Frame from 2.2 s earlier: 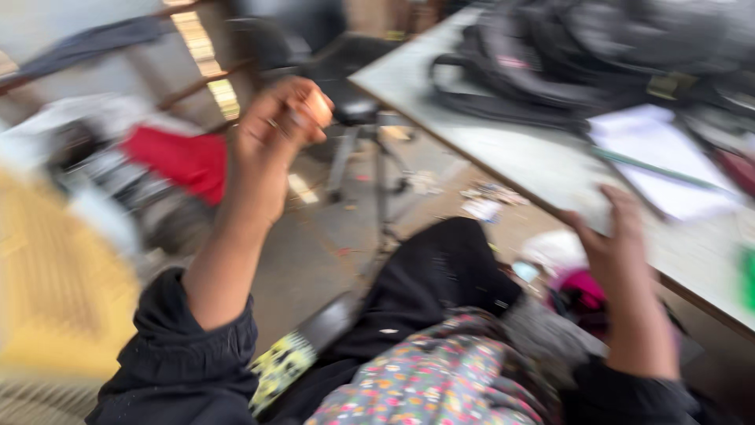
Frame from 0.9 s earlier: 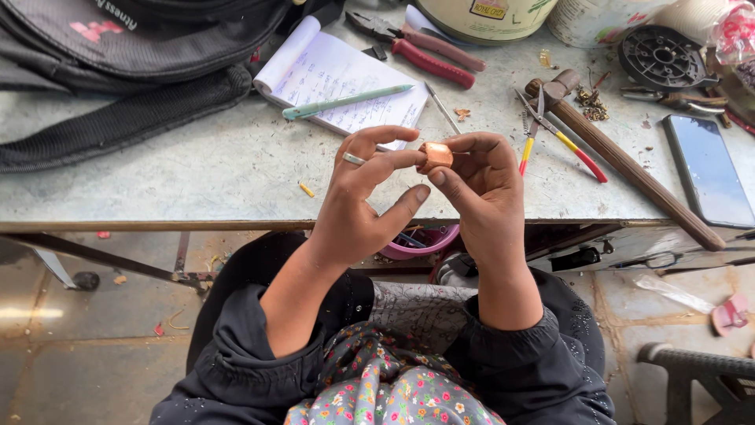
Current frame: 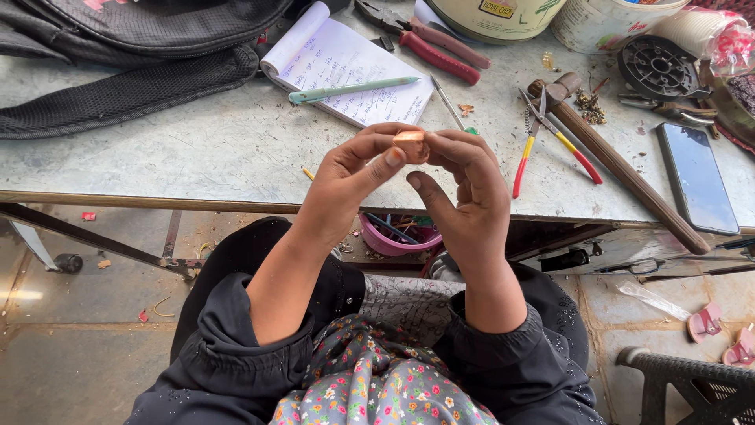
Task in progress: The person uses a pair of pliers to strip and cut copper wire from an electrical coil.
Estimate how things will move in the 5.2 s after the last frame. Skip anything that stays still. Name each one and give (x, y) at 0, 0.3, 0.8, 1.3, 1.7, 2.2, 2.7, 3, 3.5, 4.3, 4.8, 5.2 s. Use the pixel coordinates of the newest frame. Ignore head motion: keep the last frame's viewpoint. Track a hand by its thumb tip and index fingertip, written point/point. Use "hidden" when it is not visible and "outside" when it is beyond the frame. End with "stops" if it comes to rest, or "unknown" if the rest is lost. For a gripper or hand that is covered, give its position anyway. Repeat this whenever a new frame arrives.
small hollow copper coil: (410, 148) (411, 153) (421, 143) (417, 146) (423, 144) (409, 147) (403, 153) (403, 154) (398, 157) (385, 180) (396, 195) (395, 183)
left hand: (398, 158)/(418, 153) (399, 157)/(412, 154) (410, 166)/(418, 148) (400, 151)/(407, 151) (401, 152)/(409, 139) (409, 170)/(405, 131) (383, 162)/(389, 132) (384, 163)/(391, 141) (371, 158)/(391, 141) (357, 168)/(395, 164) (359, 175)/(400, 166) (360, 166)/(392, 162)
right hand: (413, 179)/(434, 142) (411, 174)/(425, 155) (429, 160)/(437, 152) (430, 157)/(437, 136) (412, 163)/(425, 129) (408, 166)/(421, 131) (395, 172)/(409, 135) (397, 176)/(409, 139) (388, 177)/(408, 136) (365, 198)/(399, 152) (364, 219)/(387, 172) (366, 207)/(388, 160)

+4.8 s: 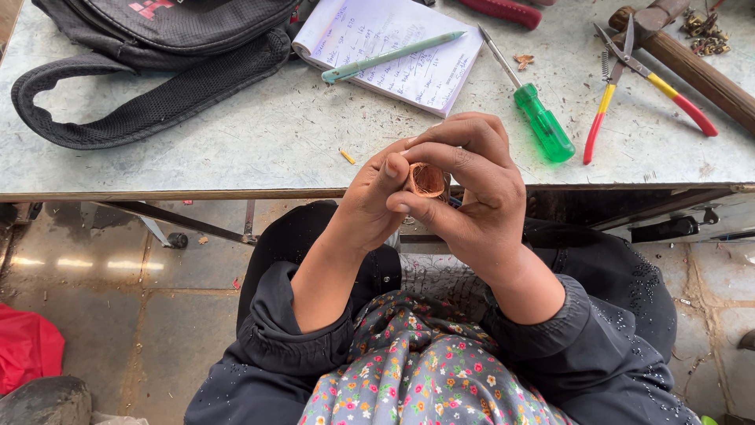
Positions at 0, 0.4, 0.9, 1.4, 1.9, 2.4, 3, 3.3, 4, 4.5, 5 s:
small hollow copper coil: (426, 179) (423, 167) (417, 137) (435, 142) outside outside outside hidden hidden hidden hidden
dark copper wire bundle: hidden hidden hidden hidden hidden hidden outside outside (352, 154) (311, 153) (298, 124)
left hand: (386, 161)/(437, 145) (384, 152)/(425, 142) (395, 145)/(400, 107) (378, 132)/(365, 92) (368, 128)/(364, 103) (390, 140)/(392, 120) (387, 141)/(385, 120) (382, 138)/(380, 105) (317, 120)/(371, 95) (271, 117)/(321, 124) (252, 120)/(298, 96)
right hand: (387, 209)/(410, 157) (390, 196)/(410, 143) (410, 163)/(425, 114) (438, 149)/(437, 124) outside outside outside outside (363, 184)/(342, 110) (349, 229)/(329, 111) (328, 193)/(299, 140)

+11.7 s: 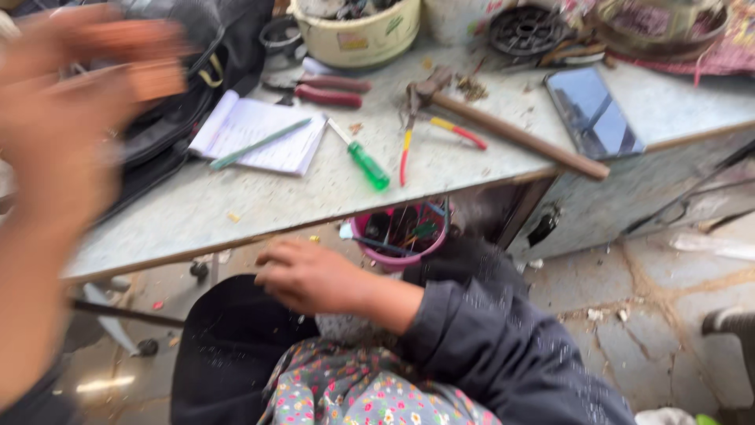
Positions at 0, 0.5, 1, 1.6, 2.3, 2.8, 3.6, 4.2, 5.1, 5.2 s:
dark copper wire bundle: (132, 41) (415, 10) outside stops
black bobbin wound with copper wire: hidden hidden hidden hidden hidden outside (266, 115) (278, 189) (292, 177) (297, 181)
pliers with red and yellow handles: (413, 116) (413, 116) (413, 116) (413, 116) (413, 116) (413, 116) (413, 116) (413, 116) (347, 148) (343, 170)
right hand: (275, 290)/(266, 281) (345, 295)/(332, 260) (413, 296)/(405, 277) (415, 297)/(412, 282) (423, 303)/(421, 290) (424, 299)/(422, 288) (379, 292)/(373, 282) (438, 134)/(440, 117) (369, 179)/(367, 169) (357, 211)/(350, 201)

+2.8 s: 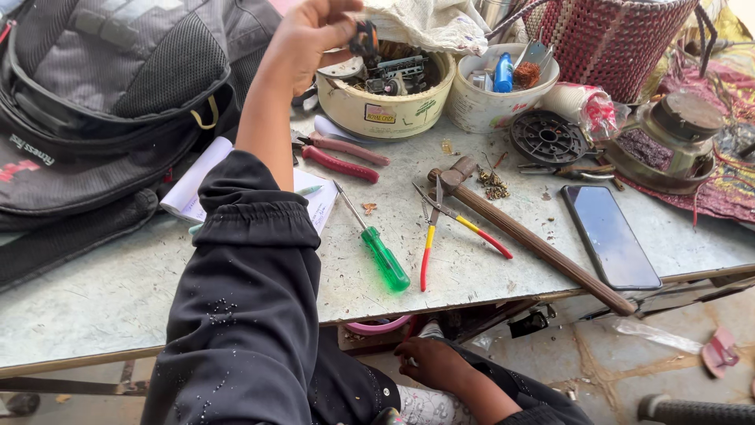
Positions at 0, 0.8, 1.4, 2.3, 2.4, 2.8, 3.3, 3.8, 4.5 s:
black bobbin wound with copper wire: (363, 40) (268, 194) (269, 277) (295, 271) (301, 277) (314, 289) (318, 284) (219, 294) (213, 293)
pliers with red and yellow handles: (438, 207) (438, 207) (438, 207) (369, 237) (362, 263) (327, 293) (399, 235) (314, 298) (283, 280)
left hand: (353, 28)/(358, 17) (241, 192)/(268, 169) (236, 269)/(267, 243) (340, 296)/(317, 237) (347, 291)/(328, 245) (360, 280)/(357, 269) (327, 299)/(322, 226) (165, 300)/(240, 264) (157, 292)/(236, 272)
right hand: (402, 371)/(398, 355) (359, 370)/(351, 357) (450, 215)/(453, 198) (393, 284)/(389, 269) (375, 320)/(366, 304) (343, 411)/(354, 276) (389, 353)/(391, 228) (317, 351)/(320, 283) (286, 325)/(289, 264)

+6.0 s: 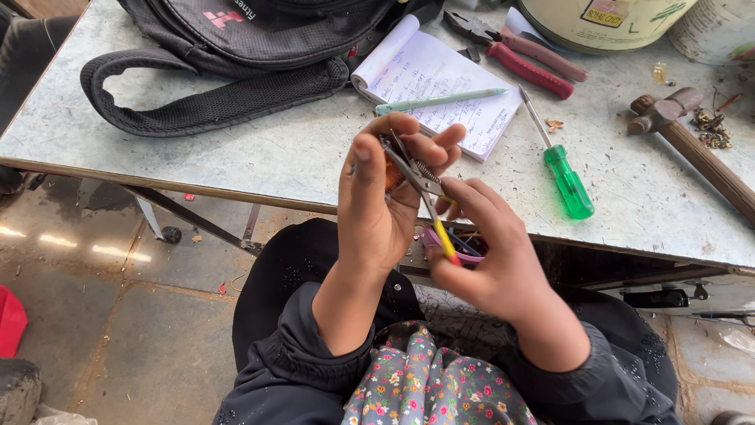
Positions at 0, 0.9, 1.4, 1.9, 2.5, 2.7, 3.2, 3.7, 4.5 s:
black bobbin wound with copper wire: (390, 169) (394, 167) (397, 165) (364, 154) (373, 177) (367, 174) (354, 173) (358, 174) (368, 145)
pliers with red and yellow handles: (422, 184) (435, 191) (434, 189) (412, 189) (421, 196) (414, 200) (406, 215) (410, 210) (423, 212)
left hand: (363, 142)/(415, 132) (392, 143)/(434, 129) (376, 143)/(431, 132) (356, 160)/(423, 99) (408, 213)/(428, 122) (413, 200)/(422, 137) (371, 211)/(416, 129) (387, 208)/(408, 97) (320, 118)/(404, 89)
right hand: (436, 253)/(441, 184) (454, 258)/(437, 206) (477, 262)/(424, 234) (424, 262)/(431, 190) (430, 249)/(442, 181) (426, 262)/(429, 204) (430, 294)/(392, 242) (439, 280)/(403, 241) (446, 288)/(423, 227)

